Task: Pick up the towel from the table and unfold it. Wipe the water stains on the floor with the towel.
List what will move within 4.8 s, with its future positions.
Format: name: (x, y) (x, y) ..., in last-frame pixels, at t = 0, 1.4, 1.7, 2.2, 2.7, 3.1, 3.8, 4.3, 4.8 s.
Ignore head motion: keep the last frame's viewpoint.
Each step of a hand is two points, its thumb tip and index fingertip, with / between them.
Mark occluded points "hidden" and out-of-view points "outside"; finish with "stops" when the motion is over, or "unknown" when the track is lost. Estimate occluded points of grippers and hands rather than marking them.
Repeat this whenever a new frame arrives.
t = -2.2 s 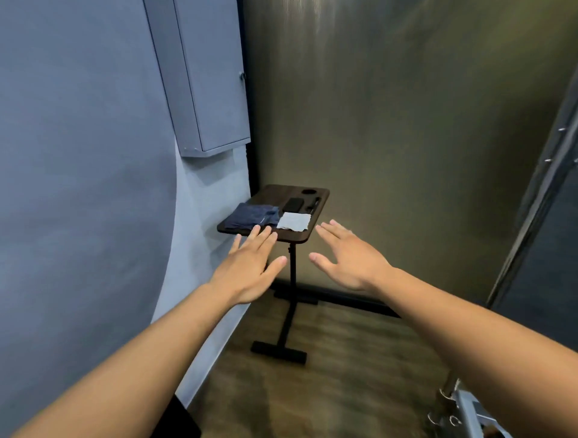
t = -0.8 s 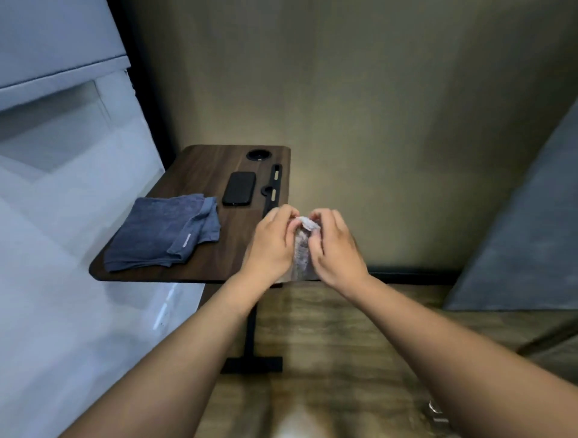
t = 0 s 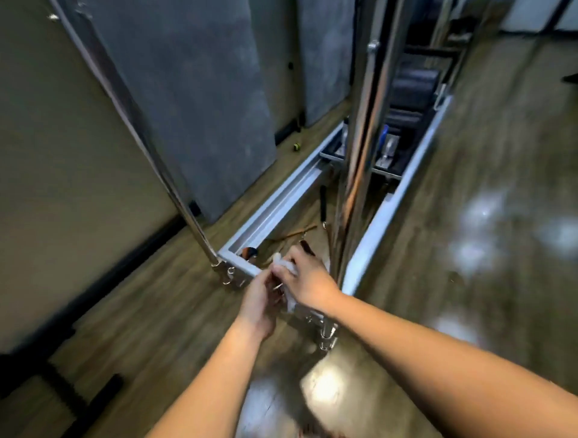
small white towel: (284, 274) (512, 374) (488, 373) (443, 390) (419, 398) (387, 374) (415, 396) (378, 372) (366, 364)
left hand: (280, 270)/(291, 274) (489, 402)/(482, 384) (468, 406)/(468, 391) (437, 425)/(426, 408) (425, 410)/(410, 399) (391, 387)/(376, 376) (420, 408)/(402, 399) (384, 383)/(369, 377) (371, 373)/(356, 367)
right hand: (277, 269)/(287, 272) (531, 352)/(520, 351) (506, 351)/(487, 344) (450, 365)/(437, 361) (430, 396)/(416, 387) (395, 375)/(380, 367) (419, 389)/(403, 381) (386, 368)/(373, 360) (372, 362)/(359, 353)

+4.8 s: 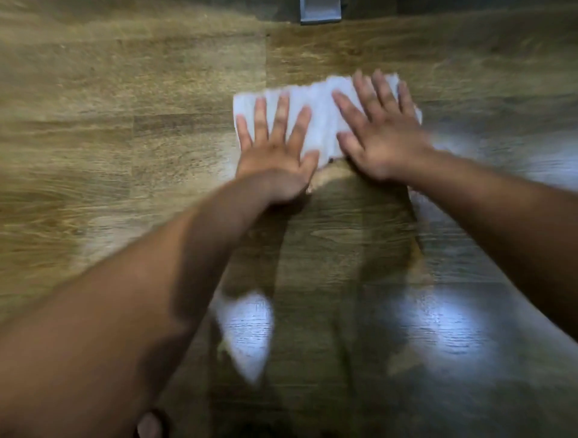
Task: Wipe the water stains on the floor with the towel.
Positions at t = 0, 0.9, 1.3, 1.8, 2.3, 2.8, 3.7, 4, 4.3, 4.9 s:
small white towel: (325, 121) (324, 158) (317, 190) (316, 203) (297, 137) (309, 109) (322, 328) (336, 115) (333, 328) (312, 262)
left hand: (312, 145)/(300, 102) (325, 158)/(324, 107) (268, 184)/(265, 156) (261, 185)/(259, 152) (259, 185)/(255, 152) (259, 184)/(257, 152) (258, 183)/(255, 151) (257, 182)/(255, 149) (258, 184)/(255, 152) (261, 186)/(256, 150)
right hand: (342, 132)/(342, 91) (335, 111)/(333, 104) (300, 205)/(298, 168) (304, 231)/(291, 198) (280, 161)/(272, 125) (291, 128)/(287, 88) (323, 348)/(292, 317) (322, 129)/(326, 87) (338, 354)/(310, 313) (311, 291)/(290, 248)

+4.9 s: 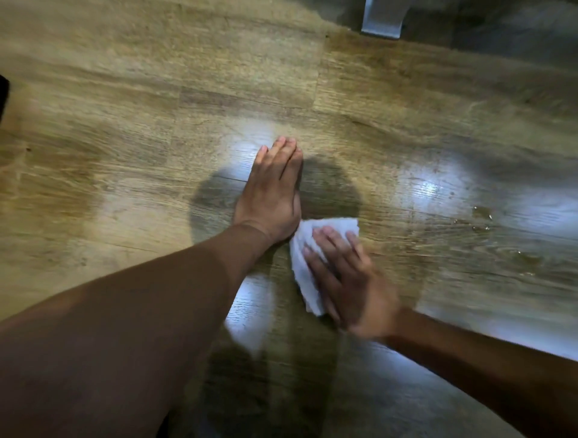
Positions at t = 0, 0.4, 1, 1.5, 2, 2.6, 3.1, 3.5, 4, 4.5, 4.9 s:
small white towel: (325, 261) (353, 88) (359, 106) (366, 194) (365, 311) (389, 291) (397, 238) (413, 110) (401, 219) (405, 217) (411, 211)
left hand: (293, 183)/(294, 147) (292, 182)/(295, 148) (293, 182)/(294, 150) (292, 182)/(293, 149) (358, 203)/(365, 169) (360, 201)/(364, 163) (359, 200)/(364, 163) (360, 201)/(366, 164) (360, 199)/(364, 168) (370, 177)/(378, 146) (372, 176)/(379, 146)
right hand: (319, 286)/(308, 244) (344, 105)/(343, 66) (352, 120)/(346, 85) (359, 196)/(354, 162) (367, 333)/(355, 293) (384, 312)/(378, 269) (380, 267)/(386, 228) (399, 123)/(415, 90) (380, 232)/(389, 194) (389, 226)/(401, 189) (400, 230)/(406, 198)

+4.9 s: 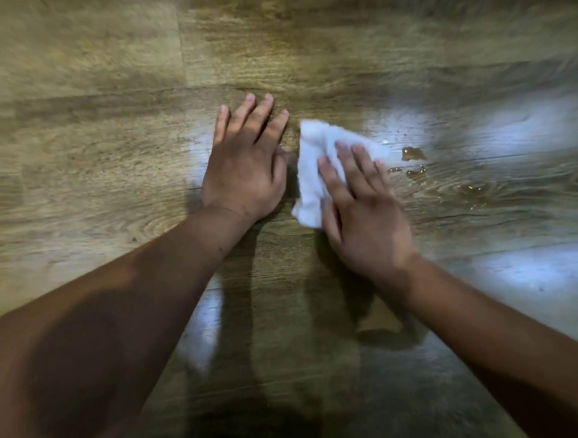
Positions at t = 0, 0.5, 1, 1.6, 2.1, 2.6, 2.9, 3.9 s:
small white towel: (335, 174) (326, 39) outside outside outside (389, 35) (393, 54) outside
left hand: (277, 146)/(278, 109) (278, 149)/(282, 109) (278, 145)/(280, 109) (291, 145)/(285, 118) (344, 142)/(333, 93) stops
right hand: (328, 200)/(327, 161) (319, 74)/(315, 41) (339, 33)/(323, 2) (352, 31)/(344, 15) outside (408, 40)/(385, 20) (396, 89)/(374, 75) (416, 26)/outside

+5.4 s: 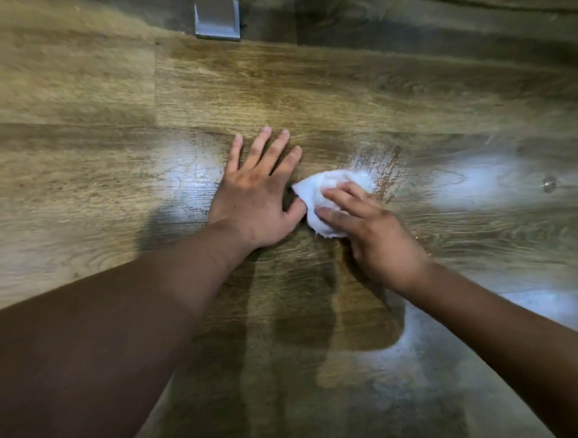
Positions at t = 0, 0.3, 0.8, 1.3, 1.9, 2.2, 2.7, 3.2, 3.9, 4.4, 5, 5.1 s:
small white towel: (332, 200) (378, 103) (347, 178) (326, 263) (328, 300) (323, 151) (314, 221) (331, 170) (332, 174) (342, 248) (345, 158) (344, 162)
left hand: (303, 193)/(294, 143) (304, 191)/(294, 143) (296, 179)/(294, 143) (292, 178)/(295, 143) (288, 178)/(292, 142) (289, 178)/(293, 143) (288, 178)/(290, 142) (288, 177)/(292, 143) (290, 178)/(292, 144) stops
right hand: (361, 220)/(326, 203) (381, 127)/(362, 103) (364, 189)/(338, 175) (349, 270)/(323, 265) (340, 324)/(327, 302) (328, 172)/(330, 159) (321, 236)/(313, 218) (332, 199)/(326, 176) (328, 202)/(323, 182) (336, 277)/(329, 264) (348, 180)/(342, 162) (347, 187)/(340, 167)

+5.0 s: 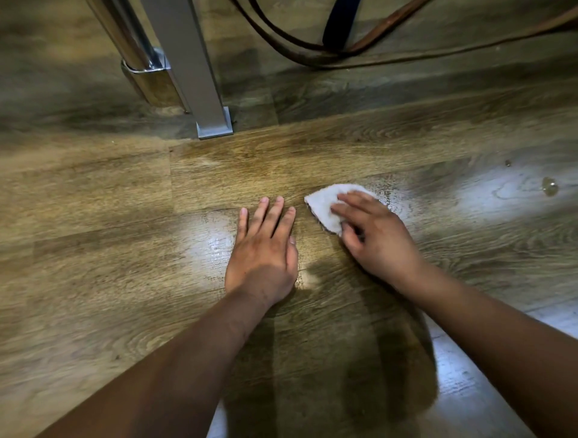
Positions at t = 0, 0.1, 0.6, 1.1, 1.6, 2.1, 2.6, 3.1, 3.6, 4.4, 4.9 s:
small white towel: (338, 206) (338, 209) (338, 216) (359, 308) (349, 228) (350, 220) (388, 325) (427, 363) (423, 304) (412, 245) (411, 267)
left hand: (294, 235)/(291, 201) (294, 235)/(290, 203) (294, 236)/(290, 203) (292, 235)/(289, 201) (296, 236)/(297, 197) (317, 240)/(303, 196) (355, 313)/(333, 216) (352, 315)/(351, 208) (382, 222)/(362, 174) (370, 219)/(356, 183) (369, 221)/(354, 187)
right hand: (345, 225)/(337, 210) (345, 232)/(336, 214) (348, 228)/(336, 214) (369, 322)/(354, 309) (359, 263)/(343, 247) (363, 243)/(347, 226) (394, 338)/(370, 317) (445, 386)/(419, 360) (443, 344)/(418, 318) (418, 256)/(397, 232) (429, 293)/(403, 273)

